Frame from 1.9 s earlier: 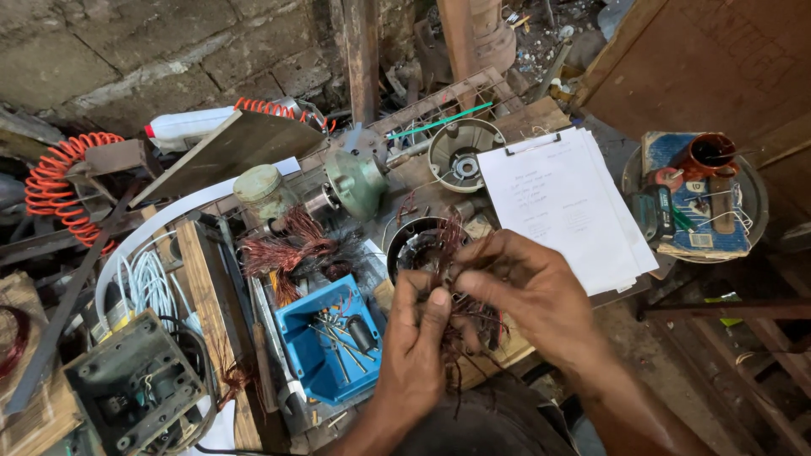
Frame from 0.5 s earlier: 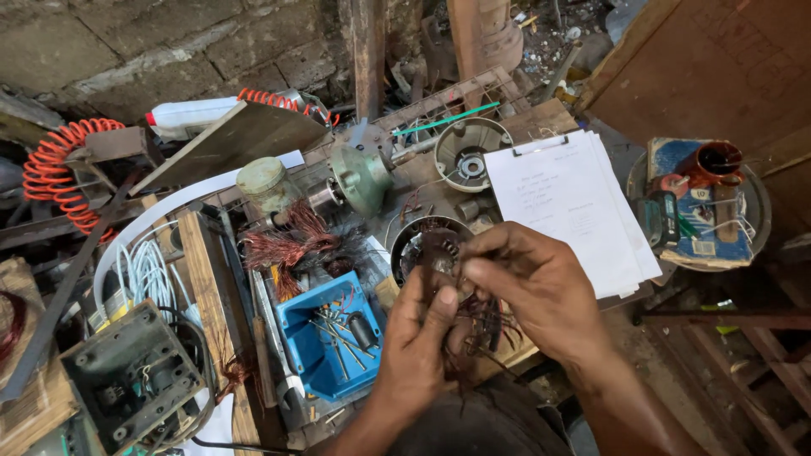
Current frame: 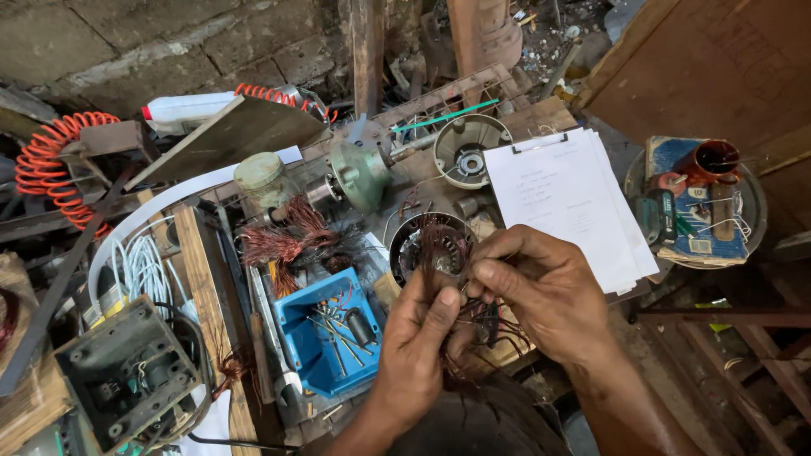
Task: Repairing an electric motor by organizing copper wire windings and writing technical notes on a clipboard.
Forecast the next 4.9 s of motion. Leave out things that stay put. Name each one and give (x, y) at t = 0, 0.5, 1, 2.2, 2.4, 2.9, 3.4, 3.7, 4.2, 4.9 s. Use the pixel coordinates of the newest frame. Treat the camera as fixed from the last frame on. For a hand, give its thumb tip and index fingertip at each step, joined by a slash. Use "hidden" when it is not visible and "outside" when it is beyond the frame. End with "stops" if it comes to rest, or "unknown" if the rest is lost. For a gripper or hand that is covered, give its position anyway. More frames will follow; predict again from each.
left hand: (451, 294)/(462, 287) (451, 292)/(461, 287) (459, 293)/(468, 277) (450, 291)/(462, 285) (453, 293)/(463, 287) (450, 293)/(459, 287) (453, 293)/(464, 274) (464, 295)/(473, 260) (462, 296)/(471, 272) (456, 283)/(458, 289)
right hand: (483, 274)/(483, 263) (491, 275)/(494, 248) (482, 270)/(487, 253) (480, 272)/(484, 256) (476, 270)/(474, 251) (482, 263)/(486, 259) (472, 272)/(471, 262) (458, 279)/(457, 262) (463, 275)/(464, 263) (511, 275)/(531, 246)

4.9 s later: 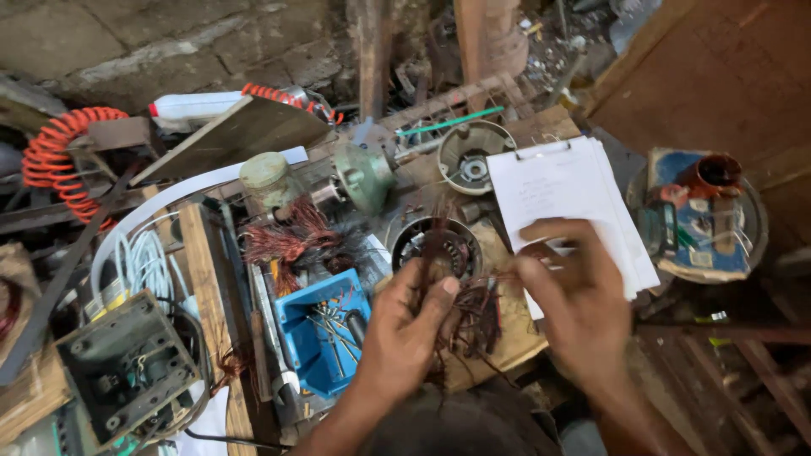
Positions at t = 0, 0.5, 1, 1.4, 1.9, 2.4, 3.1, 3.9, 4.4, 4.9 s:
bundle of dark copper wire strands: (441, 296) (439, 298) (442, 304) (439, 306) (433, 303) (425, 300) (455, 309) (441, 308) stops
left hand: (454, 286)/(456, 292) (455, 301)/(453, 293) (460, 321)/(462, 315) (462, 318)/(463, 316) (457, 319)/(453, 325) (445, 306)/(445, 319) (467, 311)/(469, 319) (453, 294)/(460, 290) (443, 294)/(449, 298) (441, 292)/(451, 262)
right hand: (508, 279)/(528, 249) (473, 297)/(477, 307) (479, 316)/(485, 327) (481, 326)/(480, 330) (488, 322)/(498, 341) (485, 324)/(485, 326) (465, 296)/(463, 294) (470, 288)/(472, 275) (476, 285)/(485, 275) (470, 281)/(472, 257)

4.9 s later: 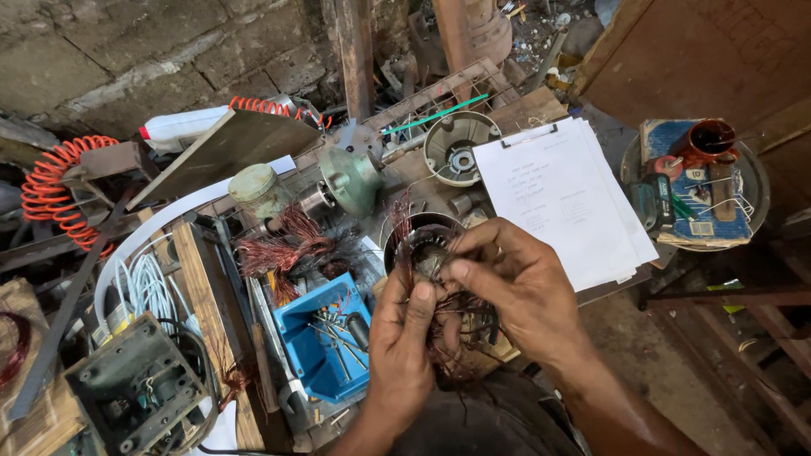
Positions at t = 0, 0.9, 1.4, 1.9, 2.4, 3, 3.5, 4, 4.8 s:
left hand: (426, 289)/(436, 258) (424, 288)/(437, 285) (416, 285)/(430, 292) (421, 288)/(428, 289) (421, 288)/(432, 281) (422, 287)/(433, 287) (422, 287)/(431, 281) (427, 290)/(441, 289) (429, 292)/(429, 295)
right hand: (455, 276)/(456, 252) (462, 262)/(462, 251) (463, 272)/(475, 264) (444, 275)/(449, 258) (445, 275)/(450, 265) (448, 272)/(451, 259) (450, 271)/(461, 264) (441, 276)/(443, 265) (430, 281)/(434, 276)

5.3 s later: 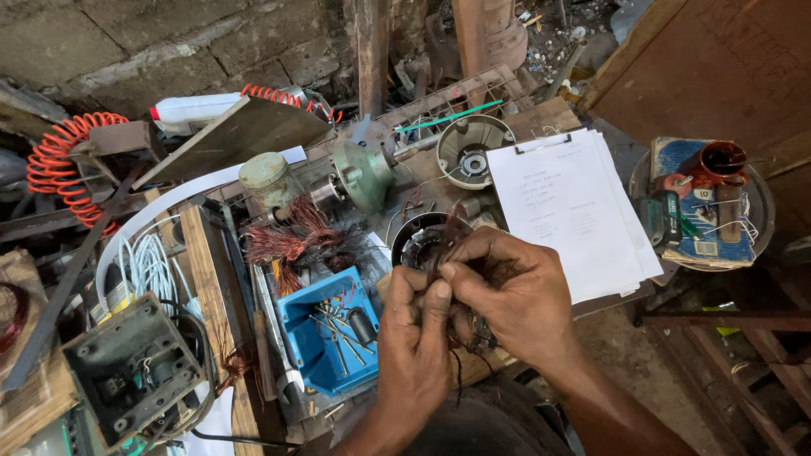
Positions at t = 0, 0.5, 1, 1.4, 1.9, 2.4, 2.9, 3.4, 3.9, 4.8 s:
bundle of dark copper wire strands: (442, 299) (429, 297) (433, 297) (429, 297) (423, 298) (430, 319) (438, 318) (437, 314) (442, 286) (459, 292)
left hand: (445, 286)/(443, 298) (426, 284)/(430, 283) (433, 286)/(442, 289) (436, 286)/(434, 290) (442, 298)/(445, 302) (453, 321)/(450, 323) (460, 324)/(468, 316) (461, 321)/(456, 326) (469, 295)/(463, 297) (465, 292)/(465, 292)
right hand: (450, 275)/(455, 276) (456, 276)/(455, 266) (459, 281)/(457, 269) (480, 270)/(476, 259) (468, 291)/(461, 296) (474, 318)/(487, 338) (485, 335)/(480, 332) (483, 327)/(489, 352) (499, 301)/(502, 294) (473, 276)/(476, 277)

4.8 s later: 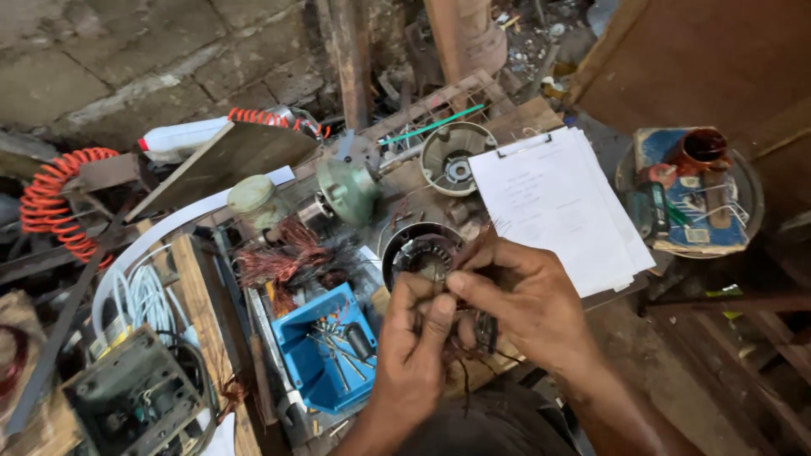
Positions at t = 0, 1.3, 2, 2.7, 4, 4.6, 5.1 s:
bundle of dark copper wire strands: (444, 304) (434, 309) (429, 309) stops
left hand: (450, 303)/(451, 303) (435, 302)/(436, 296) (431, 303)/(425, 291) (428, 301)/(425, 291) (426, 302)/(425, 296) (426, 302)/(426, 298) (433, 301)/(439, 301)
right hand: (455, 287)/(459, 288) (458, 280)/(459, 273) (454, 285)/(450, 268) (447, 293)/(450, 278) (445, 288)/(449, 276) (442, 291)/(440, 267) (442, 288)/(438, 270)

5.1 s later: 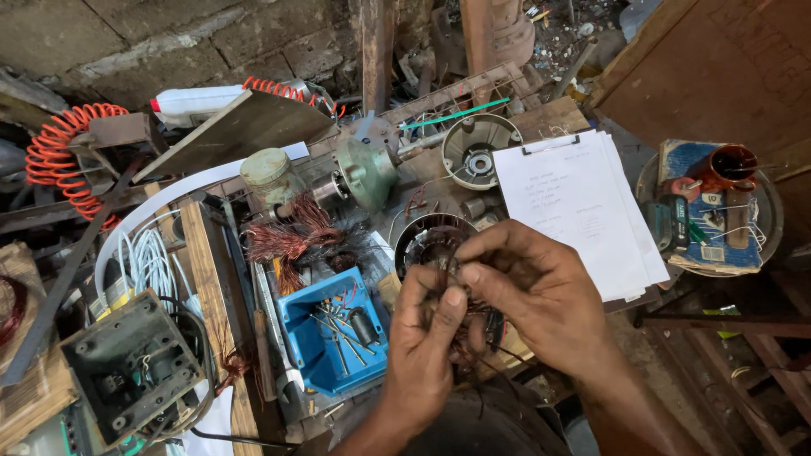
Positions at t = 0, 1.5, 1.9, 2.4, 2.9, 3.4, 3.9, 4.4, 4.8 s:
bundle of dark copper wire strands: (450, 305) (440, 305) (447, 299) (446, 298) (447, 315) (449, 326) (447, 311) (460, 313) (452, 309)
left hand: (456, 294)/(460, 294) (431, 286)/(447, 289) (451, 294)/(456, 298) (452, 289)/(453, 301) (468, 323)/(465, 327) (468, 335)/(476, 332) (473, 322)/(475, 308) (488, 323)/(488, 318) (477, 312)/(468, 321)
right hand: (467, 282)/(464, 262) (480, 285)/(479, 276) (504, 284)/(510, 272) (491, 305)/(477, 299) (496, 326)/(498, 324) (489, 333)/(486, 349) (501, 337)/(496, 337) (513, 341)/(521, 358) (509, 330)/(508, 346)

